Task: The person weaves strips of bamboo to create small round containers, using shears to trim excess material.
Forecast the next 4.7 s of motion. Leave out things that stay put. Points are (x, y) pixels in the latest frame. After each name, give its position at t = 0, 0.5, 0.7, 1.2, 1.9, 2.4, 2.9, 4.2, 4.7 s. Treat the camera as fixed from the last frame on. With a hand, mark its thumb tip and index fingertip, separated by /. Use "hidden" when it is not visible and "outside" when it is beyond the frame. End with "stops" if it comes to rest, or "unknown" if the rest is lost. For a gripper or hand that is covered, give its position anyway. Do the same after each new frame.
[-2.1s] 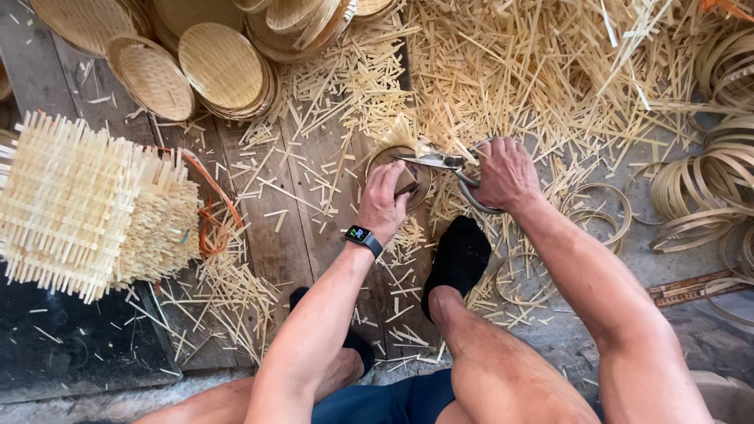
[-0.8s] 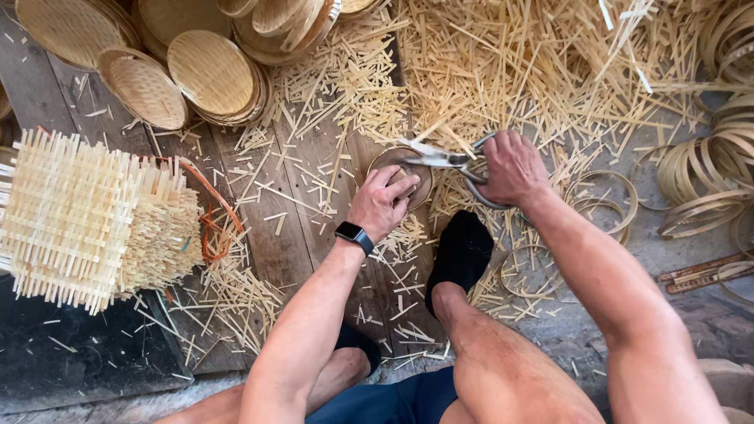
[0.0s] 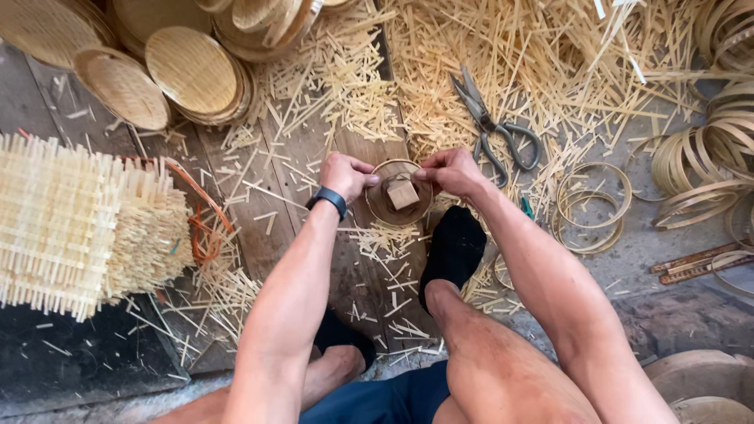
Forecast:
round wooden mold with block handle: (401, 193) (402, 192) (401, 190) (407, 192) (428, 182) (441, 175) hidden (371, 168) (393, 146)
small round woven bamboo tray: (398, 193) (400, 193) (397, 193) (395, 185) (337, 189) outside hidden hidden hidden
left hand: (376, 181)/(371, 171) (371, 177)/(366, 168) (377, 207)/(381, 204) (381, 209)/(379, 202) (317, 140)/(326, 150) outside outside (343, 172)/(349, 164) (234, 164)/(172, 125)
right hand: (417, 172)/(420, 172) (421, 187)/(426, 187) (426, 201)/(427, 202) (426, 195)/(432, 195) (444, 186)/(430, 185) (450, 185)/(445, 186) (461, 187)/(461, 185) (403, 164)/(391, 152) (416, 143)/(410, 148)

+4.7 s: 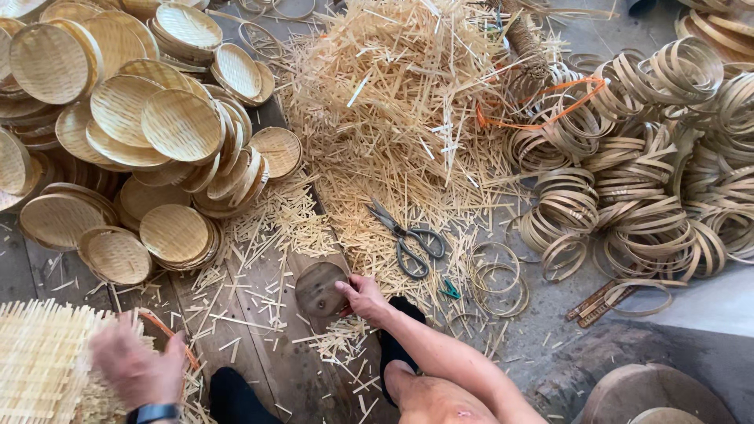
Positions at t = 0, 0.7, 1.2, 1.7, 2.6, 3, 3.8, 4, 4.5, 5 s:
woven bamboo mat: (45, 363) (45, 363) (42, 360) (297, 299) (294, 309) (296, 312) (297, 305) stops
thin bamboo hoop: hidden hidden hidden hidden hidden hidden (501, 268) (507, 260) (390, 309) (324, 364)
left hand: (186, 339)/(134, 317) (92, 368)/(35, 358) (89, 327)/(53, 325) (279, 327)/(274, 320) (289, 326)/(280, 319) (288, 332)/(279, 327) (250, 340)/(228, 339) (238, 339)/(221, 337) (339, 296)/(335, 280) (245, 298)/(291, 325)
right hand: (337, 282)/(335, 288) (359, 282)/(352, 293) (357, 282)/(353, 289) (339, 291)/(338, 290) (334, 301)/(337, 295) (334, 306)/(340, 302) (473, 274)/(480, 271) (484, 272)/(487, 271) (392, 276)/(380, 265) (287, 343)/(280, 330)

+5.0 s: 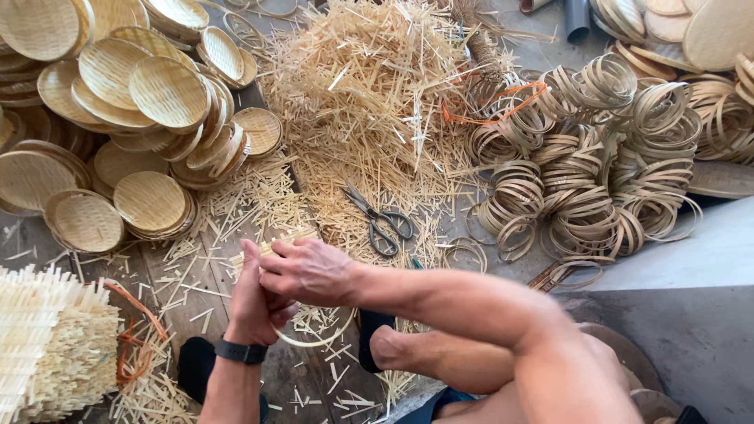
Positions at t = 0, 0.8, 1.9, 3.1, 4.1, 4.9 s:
woven bamboo mat: (277, 241) (277, 241) (277, 241) (277, 241) (303, 248) (298, 230)
thin bamboo hoop: (311, 306) (281, 279) (292, 282) (300, 264) (305, 259) hidden
left hand: (237, 243)/(281, 270) (237, 257)/(243, 270) (266, 290)/(260, 287) (275, 273)/(268, 268) (298, 233)/(297, 237) (294, 248)/(288, 236)
right hand: (278, 285)/(272, 272) (291, 231)/(295, 252) (312, 265)/(315, 258) (324, 249)/(327, 245) (315, 269)/(319, 278) (372, 199)/(375, 199)

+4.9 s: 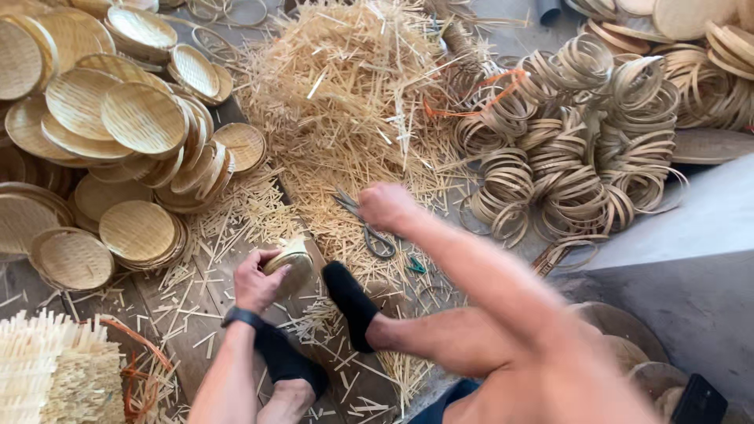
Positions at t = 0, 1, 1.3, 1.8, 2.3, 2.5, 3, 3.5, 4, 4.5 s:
large metal shears: (366, 219) (387, 269) (355, 279) (348, 279) (347, 275) (341, 278) (340, 279) (348, 284) (350, 284) (344, 286)
round wooden mold with block handle: (295, 274) (292, 303) (288, 305) (297, 301) (296, 298) (290, 297) (302, 300) (294, 307) (291, 316) (292, 320)
woven bamboo mat: (290, 259) (280, 301) (278, 300) (292, 294) (298, 291) (290, 289) (302, 292) (293, 302) (290, 312) (291, 316)
left hand: (289, 272)/(281, 259) (294, 309)/(286, 283) (303, 308)/(276, 295) (307, 309)/(280, 295) (309, 305)/(293, 283) (313, 301)/(295, 282) (312, 308)/(296, 286) (308, 317)/(299, 296) (310, 328)/(294, 306) (304, 329)/(304, 311)
right hand: (364, 214)/(368, 214) (384, 284)/(393, 273) (351, 294)/(363, 266) (356, 282)/(361, 264) (368, 269)/(368, 256) (359, 279)/(367, 258) (357, 280)/(363, 259) (370, 282)/(368, 274) (364, 281)/(371, 270) (365, 290)/(365, 270)

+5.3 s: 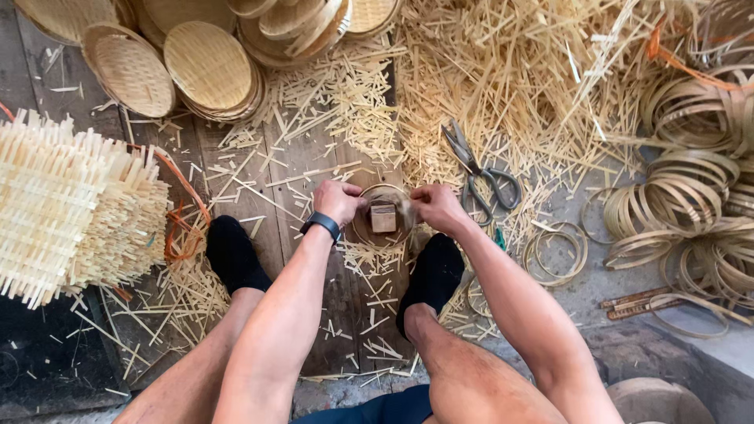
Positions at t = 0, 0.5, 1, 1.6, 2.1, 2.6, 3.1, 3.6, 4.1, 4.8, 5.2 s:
round wooden mold with block handle: (383, 216) (382, 210) (380, 213) (384, 216) (392, 212) (437, 210) (416, 226) (401, 216) (365, 192) (360, 190) hidden
woven bamboo mat: (383, 214) (383, 210) (382, 214) (377, 211) (384, 208) (329, 197) (330, 184) hidden hidden hidden hidden
woven bamboo mat with long protruding strips: (41, 206) (41, 206) (41, 206) (41, 206) (41, 206) (41, 206) (41, 206) (41, 206) (41, 206) outside (359, 202)
left hand: (364, 201)/(357, 190) (360, 194)/(358, 190) (357, 225)/(354, 221) (359, 221)/(352, 211) (366, 196)/(369, 187) (305, 185)/(312, 181) (321, 150)/(326, 146) (323, 100)/(336, 88) (237, 153)/(204, 125) outside (318, 195)/(313, 194)
right hand: (408, 203)/(412, 200) (402, 195)/(407, 197) (409, 217)/(412, 218) (433, 204)/(441, 190) (403, 219)/(401, 208) (455, 217)/(447, 211) (423, 232)/(420, 225) (417, 220)/(410, 213) (382, 194)/(375, 192) (401, 185)/(397, 190) (391, 201)/(390, 188)

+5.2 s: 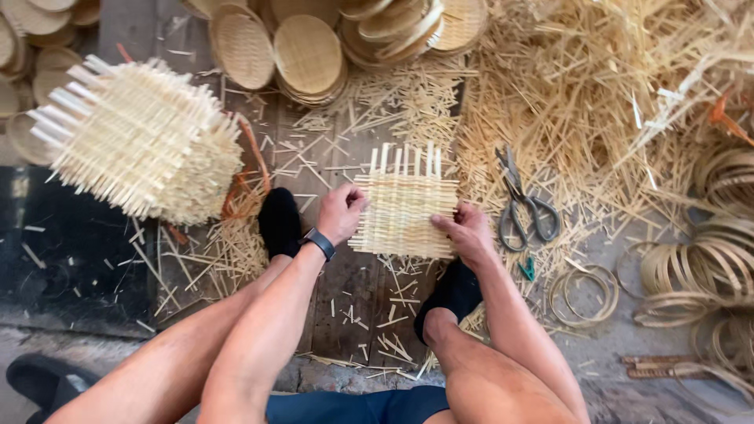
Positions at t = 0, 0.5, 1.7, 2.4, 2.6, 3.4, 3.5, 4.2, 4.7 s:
woven bamboo mat with long protruding strips: (404, 212) (401, 208) (412, 199) stops
thin bamboo hoop: hidden hidden (585, 287) (488, 275) (459, 287) (434, 237) (433, 237) (408, 203) (412, 200)
left hand: (367, 199)/(363, 197) (374, 212)/(368, 197) (430, 192)/(427, 176) (454, 205)/(457, 221) (436, 169)/(422, 232) (422, 174)/(406, 199) (419, 176)/(399, 198) (380, 194)/(376, 183) (383, 194)/(380, 189)
right hand: (433, 216)/(434, 205) (430, 212)/(435, 209) (599, 259)/(595, 256) (494, 232)/(500, 224) (449, 251)/(442, 236) (470, 186)/(481, 219) (466, 187)/(480, 219) (438, 197)/(440, 192) (441, 199)/(446, 195)

